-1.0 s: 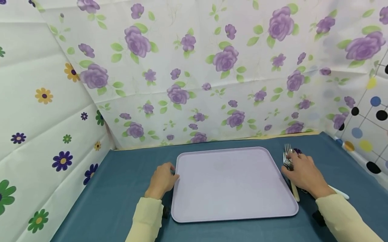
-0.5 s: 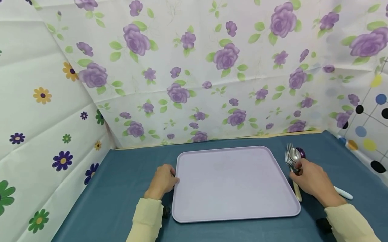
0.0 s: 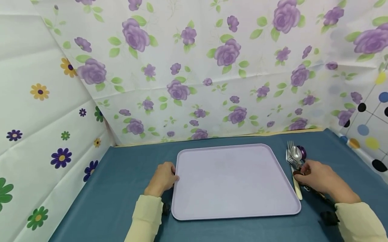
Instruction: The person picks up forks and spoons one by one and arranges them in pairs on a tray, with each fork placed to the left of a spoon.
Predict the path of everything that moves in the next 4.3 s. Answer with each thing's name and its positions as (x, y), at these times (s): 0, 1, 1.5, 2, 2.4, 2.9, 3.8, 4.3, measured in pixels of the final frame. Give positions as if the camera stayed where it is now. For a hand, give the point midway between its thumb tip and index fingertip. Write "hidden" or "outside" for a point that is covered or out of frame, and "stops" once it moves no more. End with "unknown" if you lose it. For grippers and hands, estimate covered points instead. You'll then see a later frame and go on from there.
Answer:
fork with light blue handle: (301, 169) (301, 169) (301, 169) (315, 179) (313, 179) (312, 179) (304, 174) (299, 173)

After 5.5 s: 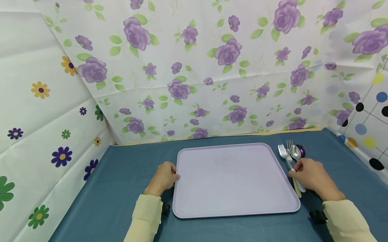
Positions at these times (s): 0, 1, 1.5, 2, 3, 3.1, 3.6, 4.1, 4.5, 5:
fork with light blue handle: (292, 169) (280, 170) (274, 172) (268, 171) (260, 172) (260, 172) (257, 172) (255, 172) (251, 172) (246, 172)
right hand: (287, 172) (275, 173) (270, 175) (265, 174) (256, 174) (256, 174) (254, 174) (251, 174) (248, 173) (243, 174)

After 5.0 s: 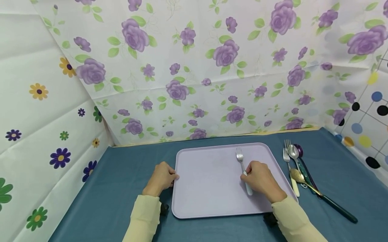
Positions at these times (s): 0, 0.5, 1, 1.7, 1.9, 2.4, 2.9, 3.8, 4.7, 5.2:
fork with light blue handle: (244, 172) (241, 172) (238, 173) (232, 173) (231, 173) (228, 173) (225, 174) (220, 176) (212, 176) (209, 177)
right hand: (242, 174) (239, 174) (235, 175) (230, 175) (228, 175) (225, 175) (222, 176) (218, 178) (210, 179) (207, 179)

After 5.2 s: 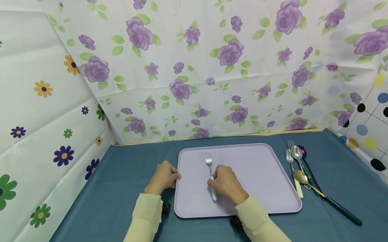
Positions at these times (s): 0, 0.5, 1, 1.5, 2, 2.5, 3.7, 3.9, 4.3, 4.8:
fork with light blue handle: (212, 177) (208, 177) (205, 177) (202, 177) (196, 178) (193, 178) (188, 178) stops
right hand: (210, 179) (207, 180) (203, 180) (200, 181) (194, 182) (192, 182) (185, 181) stops

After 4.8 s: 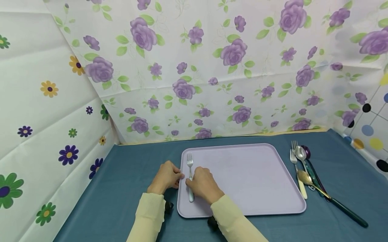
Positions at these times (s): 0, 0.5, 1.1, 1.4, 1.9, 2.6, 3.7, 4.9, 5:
right hand: (189, 181) (193, 184) (205, 185) (217, 184) (234, 183) (253, 183) (277, 187) (307, 191) (310, 192)

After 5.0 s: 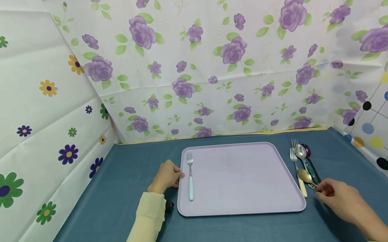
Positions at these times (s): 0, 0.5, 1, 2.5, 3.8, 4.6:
gold spoon with dark green handle: (324, 192) (324, 192) (331, 197) (327, 195) (309, 193) (302, 188)
right hand: (310, 190) (328, 199) (333, 204) (321, 198) (304, 191) (298, 188)

